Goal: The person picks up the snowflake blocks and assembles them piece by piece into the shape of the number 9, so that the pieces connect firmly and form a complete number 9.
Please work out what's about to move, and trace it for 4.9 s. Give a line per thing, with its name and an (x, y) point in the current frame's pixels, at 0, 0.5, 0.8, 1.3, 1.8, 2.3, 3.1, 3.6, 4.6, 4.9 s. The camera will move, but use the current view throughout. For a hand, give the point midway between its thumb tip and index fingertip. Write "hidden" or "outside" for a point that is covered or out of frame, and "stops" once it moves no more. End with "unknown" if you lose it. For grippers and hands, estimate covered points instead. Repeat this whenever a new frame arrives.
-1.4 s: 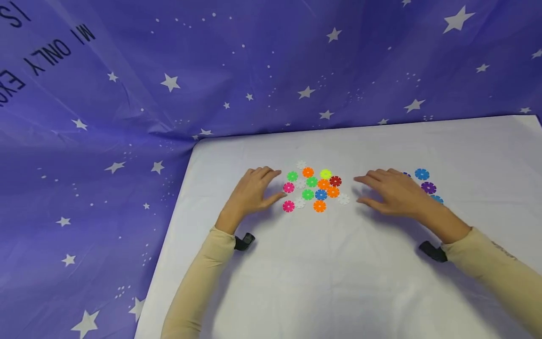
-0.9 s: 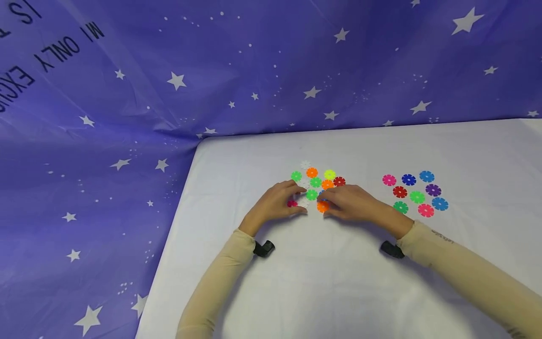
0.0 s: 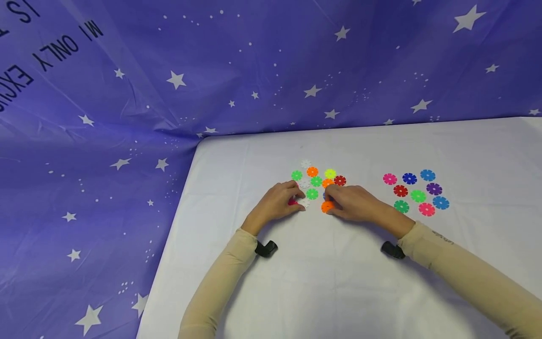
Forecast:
white snowflake block: (303, 202) (305, 202) (312, 187) (317, 183) (320, 184) (322, 186) (323, 184) (318, 182) stops
orange snowflake block: (327, 206) (334, 195) (334, 185) (331, 183) (331, 184) (331, 183) (332, 181) (329, 181) stops
white snowflake block: (350, 198) (350, 198) (350, 198) (350, 198) (350, 198) (350, 198) (350, 198) (350, 198) (351, 194) (345, 186)
left hand: (304, 205) (305, 204) (312, 190) (317, 187) (320, 189) (323, 190) (323, 186) stops
right hand: (328, 210) (333, 199) (332, 189) (329, 185) (330, 186) (331, 185) (336, 178) (349, 199) (350, 197) (345, 189)

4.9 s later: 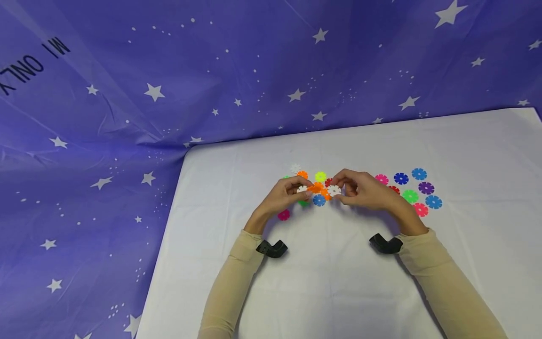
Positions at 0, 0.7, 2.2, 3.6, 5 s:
white snowflake block: (335, 190) (329, 185) (321, 184) (312, 184) (314, 186)
right hand: (335, 194) (328, 185) (326, 182) (329, 188) (325, 186)

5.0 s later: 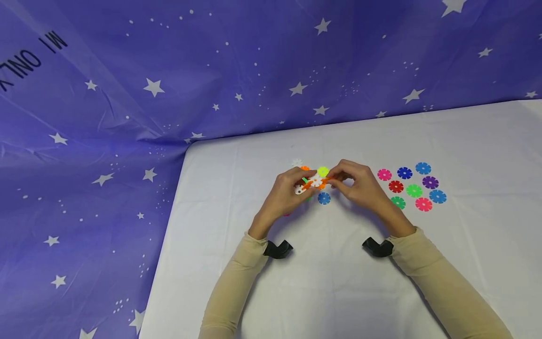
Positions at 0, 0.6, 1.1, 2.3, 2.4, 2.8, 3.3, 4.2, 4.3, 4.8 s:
orange snowflake block: (326, 181) (323, 181) (319, 175) (317, 175) (318, 175) stops
blue snowflake block: (324, 198) (324, 198) (324, 198) (334, 176) stops

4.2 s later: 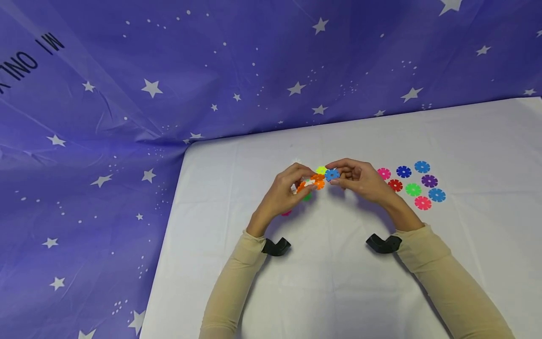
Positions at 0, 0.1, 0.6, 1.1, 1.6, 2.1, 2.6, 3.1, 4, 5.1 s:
white snowflake block: (294, 188) (293, 188) (294, 190) (294, 194) (295, 199) (296, 204) stops
orange snowflake block: (301, 186) (300, 188) (301, 188) hidden hidden hidden (292, 199) (295, 202) (292, 201) hidden
white snowflake block: (308, 183) (309, 183) (310, 184) (305, 182) (300, 181) (293, 181) (289, 186) (292, 188) (291, 186) hidden
orange snowflake block: (318, 178) (317, 178) (318, 179) (316, 180) (312, 178) (304, 176) (296, 177) (300, 179) (300, 181) hidden
blue snowflake block: (332, 175) (331, 175) (331, 175) (326, 178) (322, 177) (314, 171) (304, 172) (306, 175) (308, 175) (311, 179)
orange snowflake block: (319, 185) (319, 185) (319, 185) (319, 185) (319, 185) (319, 185) (319, 185) (320, 182) (323, 173) (321, 180)
left hand: (316, 183) (316, 184) (316, 184) (314, 182) (311, 181) (306, 170) (301, 172) (306, 177) (308, 177) (313, 182)
right hand: (329, 175) (329, 175) (328, 176) (323, 179) (320, 177) (322, 186) (317, 184) (320, 184) (325, 172) (321, 180)

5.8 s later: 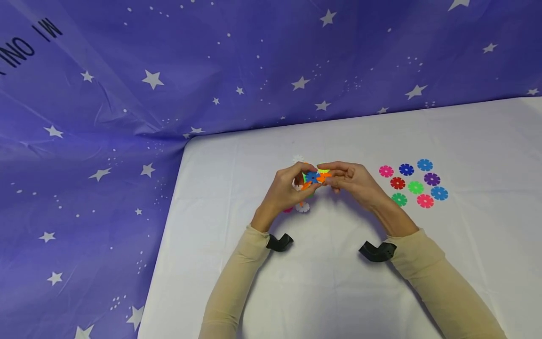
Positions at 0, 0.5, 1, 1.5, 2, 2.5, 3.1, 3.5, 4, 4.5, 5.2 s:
white snowflake block: (302, 207) (301, 209) (303, 210) (304, 214) (300, 212) (300, 204) (305, 204) (305, 204) (307, 202) (291, 208) (296, 208)
orange snowflake block: hidden (299, 203) (301, 204) (302, 206) (298, 204) (296, 200) (301, 200) (301, 201) (303, 200) (285, 203) (289, 205)
white snowflake block: (297, 186) (295, 186) (296, 187) (298, 191) (293, 184) hidden hidden hidden hidden (274, 180) hidden
blue snowflake block: (312, 178) (307, 176) (311, 178) (310, 179) (308, 177) (306, 177) (306, 176) (306, 176) (303, 176) (281, 176) (284, 181)
orange snowflake block: (323, 177) (319, 175) (323, 179) (323, 180) (320, 181) (319, 179) (319, 177) (318, 176) (317, 175) (292, 173) (293, 176)
dark red snowflake block: hidden (334, 174) (334, 176) (335, 179) (341, 171) (333, 176) (330, 175) (329, 174) (327, 172) (302, 167) (301, 172)
left hand: (316, 180) (316, 177) (320, 183) (319, 185) (317, 182) (316, 183) (319, 181) (319, 180) (317, 178) (296, 174) (298, 178)
right hand: (322, 174) (339, 174) (336, 177) (335, 180) (339, 176) (333, 180) (331, 175) (329, 176) (325, 172) (308, 192) (312, 191)

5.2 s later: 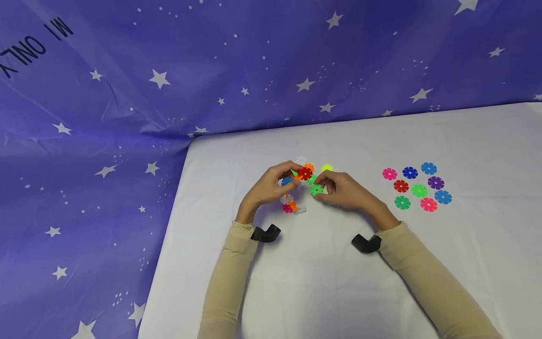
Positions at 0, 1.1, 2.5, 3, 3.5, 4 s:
white snowflake block: (299, 209) (300, 208) (298, 203) (293, 201) stops
green snowflake block: (317, 190) (324, 172) (325, 173) (313, 171) (312, 174) (315, 175)
left hand: (302, 178) (307, 180) (311, 179) (302, 172) (305, 172) (301, 166)
right hand: (315, 192) (323, 171) (321, 173) (319, 174) (313, 184) (317, 184)

